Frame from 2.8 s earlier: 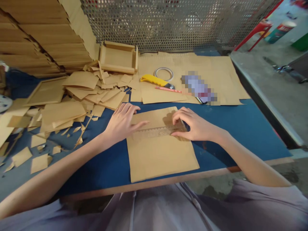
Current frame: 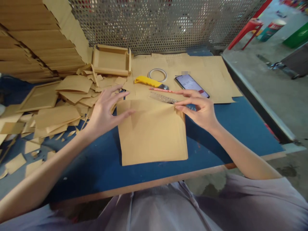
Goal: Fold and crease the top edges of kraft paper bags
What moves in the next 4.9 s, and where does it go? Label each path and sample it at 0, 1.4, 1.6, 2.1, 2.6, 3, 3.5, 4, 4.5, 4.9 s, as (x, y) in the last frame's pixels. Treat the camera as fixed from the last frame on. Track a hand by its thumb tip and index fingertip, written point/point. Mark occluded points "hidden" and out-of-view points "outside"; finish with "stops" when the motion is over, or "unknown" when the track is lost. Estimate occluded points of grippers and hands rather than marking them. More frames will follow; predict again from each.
square creased kraft paper sheet: (152, 131) (151, 148) (151, 147) (158, 145) (158, 145) (159, 144) (158, 147) (160, 147) stops
left hand: (136, 112)/(135, 96) (158, 121)/(160, 123) (157, 121)/(159, 124) (145, 127)/(147, 126) (142, 125)/(142, 125) (142, 127)/(142, 122) (143, 126)/(143, 127) (156, 123)/(154, 124) (166, 118)/(165, 122) (170, 118)/(166, 122)
right hand: (177, 107)/(173, 107) (169, 117)/(168, 117) (168, 118)/(166, 117) (170, 115)/(169, 117) (170, 117)/(169, 118) (170, 116)/(170, 118) (169, 119)/(170, 122) (168, 118)/(167, 121) (168, 117)/(169, 120) (169, 118)/(170, 121)

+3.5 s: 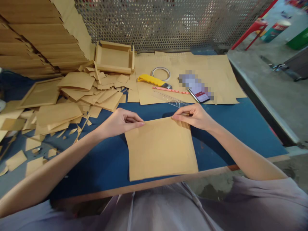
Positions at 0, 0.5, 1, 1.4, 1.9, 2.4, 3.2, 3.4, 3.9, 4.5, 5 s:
square creased kraft paper sheet: (161, 147) (164, 147) (165, 147) (166, 149) (166, 142) (162, 143) (160, 150) (159, 149) (161, 144) (160, 155) (165, 136)
left hand: (146, 125)/(145, 126) (159, 122)/(157, 124) (170, 118)/(168, 121) (173, 118)/(169, 122) (152, 120)/(148, 123) (137, 122)/(135, 124) (171, 119)/(170, 121) (168, 119)/(166, 121) (136, 122)/(133, 124) (149, 124)/(148, 130) (165, 123)/(163, 120)
right hand: (172, 118)/(173, 121) (171, 118)/(170, 121) (171, 117)/(173, 119) (173, 117)/(174, 121) (175, 113)/(176, 115) (174, 114)/(176, 117) (171, 119)/(172, 121) (172, 117)/(173, 120) (174, 113)/(175, 116) (172, 119)/(173, 121) (188, 111)/(176, 103)

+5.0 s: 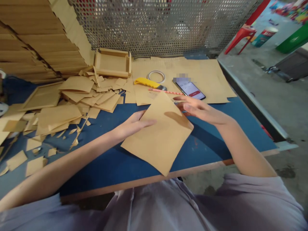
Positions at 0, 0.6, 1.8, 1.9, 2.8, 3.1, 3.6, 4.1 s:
square creased kraft paper sheet: (159, 132) (174, 141) (169, 144) stops
clear plastic ruler: (167, 100) (167, 100) (163, 81) (173, 117) (166, 128) stops
left hand: (160, 121)/(159, 119) (148, 140)/(151, 125) (156, 152)/(158, 136) (156, 153)/(158, 137) (148, 150)/(154, 140) (148, 148)/(153, 137) stops
right hand: (179, 109)/(169, 103) (180, 119)/(176, 111) (162, 95)/(158, 95) (161, 115)/(157, 112) (163, 133)/(153, 127) (162, 133)/(153, 126) (162, 132)/(153, 125) (162, 134)/(153, 124)

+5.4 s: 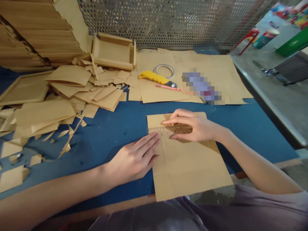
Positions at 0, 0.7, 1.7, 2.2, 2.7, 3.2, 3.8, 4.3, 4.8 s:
pink pencil: (173, 89) (173, 89) (185, 117) (187, 117) (186, 118) (187, 118) (187, 117) (190, 116) (189, 116)
right hand: (173, 138)/(163, 124) (182, 93)/(181, 91) (156, 112)/(160, 125) (160, 109)/(161, 127) (157, 109)/(164, 129) (159, 109)/(161, 129) (160, 109)/(161, 128) (163, 108)/(163, 127) (162, 109)/(163, 128)

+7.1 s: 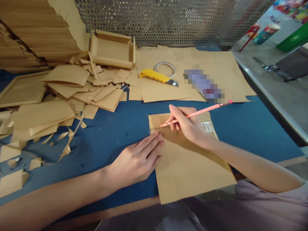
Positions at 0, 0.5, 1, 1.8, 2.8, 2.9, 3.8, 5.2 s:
square creased kraft paper sheet: (188, 155) (188, 155) (188, 155) (188, 155) (183, 137) (185, 139) (163, 154) (141, 153)
clear plastic ruler: (181, 130) (181, 131) (182, 138) (181, 140) (160, 161) (159, 160) (173, 169) (184, 156)
pink pencil: (195, 114) (194, 111) (175, 99) (167, 93) (171, 85) stops
left hand: (161, 156)/(165, 143) (160, 155)/(164, 142) (155, 153)/(163, 146) (150, 145)/(156, 141) (144, 132)/(154, 134) (142, 128)/(152, 132) (148, 143)/(156, 141) (147, 141)/(155, 136)
right hand: (169, 106)/(170, 127) (171, 101)/(170, 119) (181, 93)/(178, 90) (174, 100)/(172, 101) (188, 98)/(191, 103) (200, 99)/(202, 103) (181, 125)/(179, 125) (164, 112)/(166, 114)

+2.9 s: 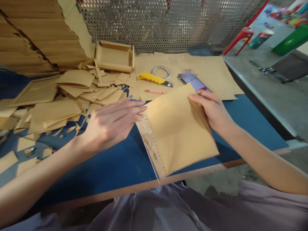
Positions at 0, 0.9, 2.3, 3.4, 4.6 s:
square creased kraft paper sheet: (177, 132) (158, 145) (139, 144) stops
clear plastic ruler: (152, 144) (166, 157) (175, 144) (181, 124) (182, 124)
left hand: (138, 118)/(146, 122) (145, 134)/(152, 134) (143, 131)/(150, 129) (155, 143)/(162, 137) (159, 141)/(163, 133)
right hand: (188, 96)/(191, 100) (173, 119)/(173, 120) (159, 109)/(161, 111) (171, 124)/(171, 116) (171, 124)/(169, 114)

